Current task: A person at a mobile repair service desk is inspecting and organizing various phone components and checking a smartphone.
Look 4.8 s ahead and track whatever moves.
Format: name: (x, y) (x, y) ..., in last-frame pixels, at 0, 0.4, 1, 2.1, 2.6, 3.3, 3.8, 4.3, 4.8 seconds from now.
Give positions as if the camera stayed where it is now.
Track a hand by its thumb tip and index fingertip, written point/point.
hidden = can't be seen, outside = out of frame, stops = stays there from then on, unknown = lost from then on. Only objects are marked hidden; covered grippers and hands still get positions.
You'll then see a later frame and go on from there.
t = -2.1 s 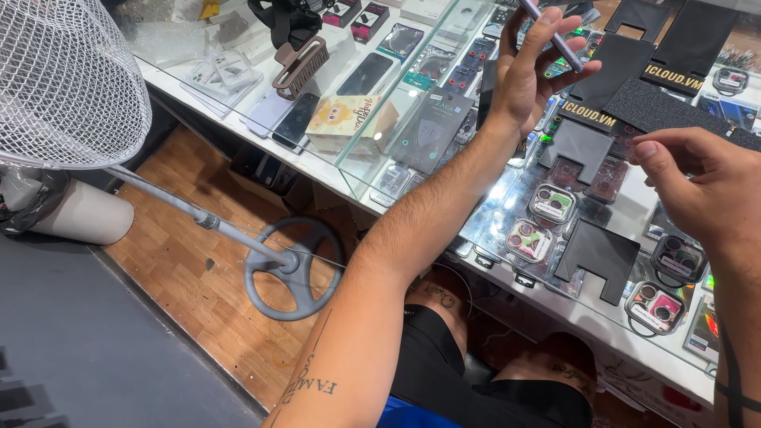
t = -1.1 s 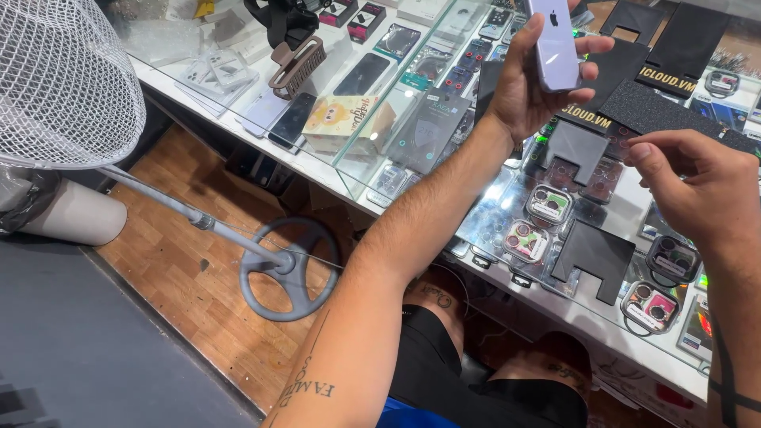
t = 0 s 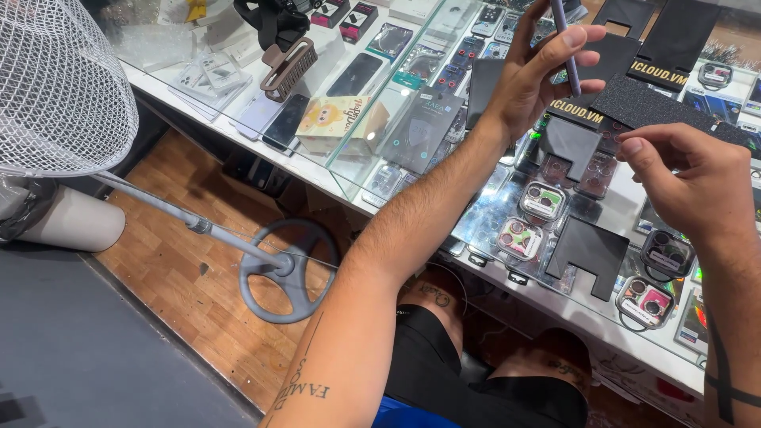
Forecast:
purple iPhone: (566, 45) (565, 43) (563, 44) (570, 43) (571, 46) (629, 42) (672, 77) (675, 78) (705, 68)
left hand: (576, 41)/outside (575, 37)/outside (573, 36)/outside (581, 40)/outside (581, 44)/outside (630, 93)/(605, 5) (656, 141)/(668, 30) (664, 142)/(675, 29) (666, 166)/(672, 27)
right hand: (629, 140)/(624, 138) (629, 139)/(624, 137) (629, 140)/(624, 138) (628, 140)/(624, 139) (626, 140)/(622, 140) (627, 140)/(626, 137) (645, 141)/(642, 138) (662, 134)/(638, 133) (720, 113)/(694, 137)

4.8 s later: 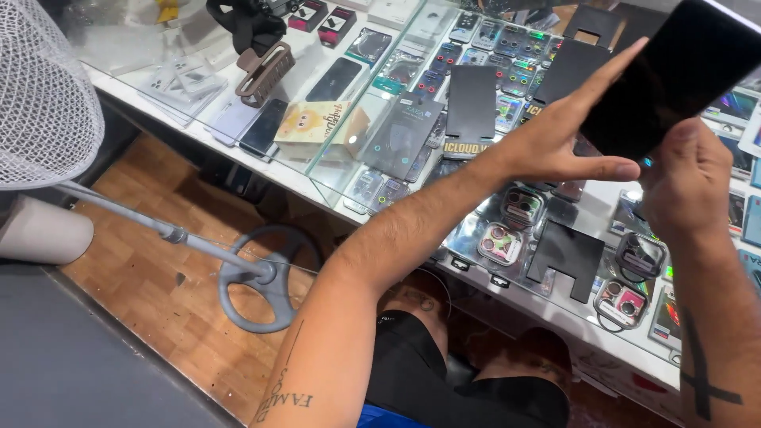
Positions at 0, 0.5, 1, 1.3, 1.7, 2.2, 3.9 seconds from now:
purple iPhone: (668, 81) (669, 82) (681, 100) (758, 125) outside outside hidden
left hand: (635, 175)/(637, 41) (632, 175)/(636, 48) (633, 168)/(645, 62) (622, 120)/(622, 72) (602, 86)/(589, 82) (599, 90)/(587, 93) (458, 127)/(461, 123)
right hand: (683, 124)/(660, 146) (712, 113)/(653, 72) (733, 118)/(624, 91) outside/(727, 90) outside outside unknown

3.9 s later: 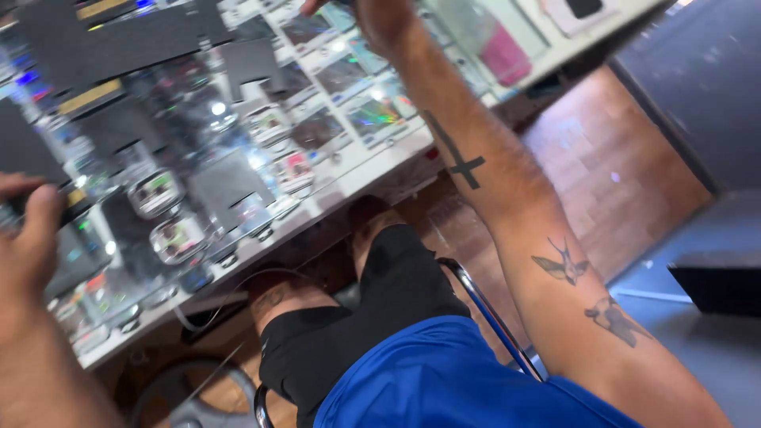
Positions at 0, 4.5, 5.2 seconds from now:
left hand: (50, 194)/(49, 187) (60, 216)/(41, 215) (64, 219)/(40, 214)

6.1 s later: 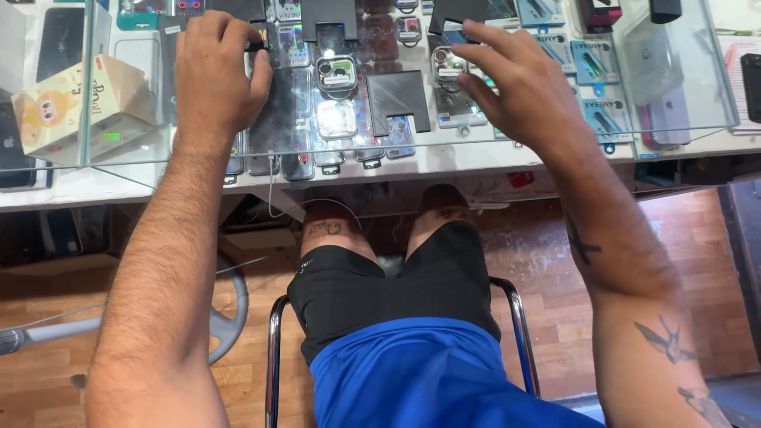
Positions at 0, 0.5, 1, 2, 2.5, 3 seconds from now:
clear lens protector case with dark rim: (449, 64) (468, 103) (441, 191) (433, 81) hidden hidden
right hand: (458, 85)/(452, 55) (464, 128)/(466, 106) (447, 204)/(435, 184) (427, 113)/(418, 77) (344, 90)/(342, 72) (342, 86)/(344, 70)

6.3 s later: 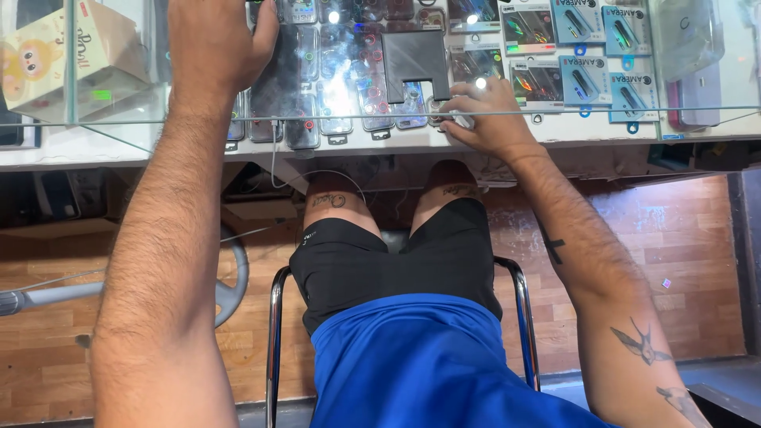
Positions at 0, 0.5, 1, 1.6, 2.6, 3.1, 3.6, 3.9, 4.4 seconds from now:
long black stand plate with gold lettering: hidden hidden hidden outside (267, 81) (297, 161) (327, 163) (341, 167) (406, 192)
black notched stand base: outside outside outside outside (535, 155) (448, 213) (417, 245) (407, 264) (402, 273)
right hand: (443, 125)/(446, 112) (434, 142)/(434, 115) (478, 14)/outside (481, 90)/(498, 42) (533, 150)/(555, 135) (453, 217)/(462, 178) (433, 246)/(427, 214) (427, 260)/(413, 220) (419, 272)/(404, 230)

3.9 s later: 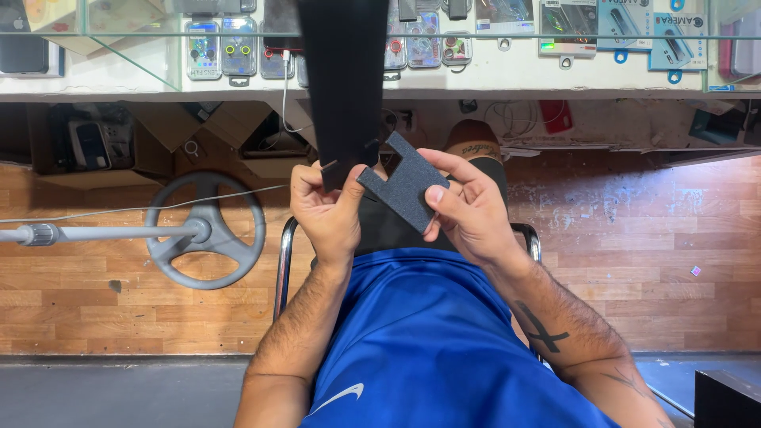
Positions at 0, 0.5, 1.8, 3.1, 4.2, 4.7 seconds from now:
long black stand plate with gold lettering: (345, 86) (410, 112) (461, 185) outside stops
black notched stand base: (407, 185) (400, 195) (403, 207) outside stops
black notched stand base: (426, 5) (426, 5) (426, 5) (426, 5) (379, 126) (373, 171)
left hand: (361, 173)/(330, 189) (375, 180)/(348, 185) (420, 242)/(398, 201) (263, 3)/(241, 23) (400, 150)/(344, 83) (382, 200)/(371, 129)
right hand: (429, 191)/(419, 153) (420, 201)/(409, 163) (451, 174)/(445, 158) (464, 89)/(463, 72) (411, 116)/(402, 90) unknown

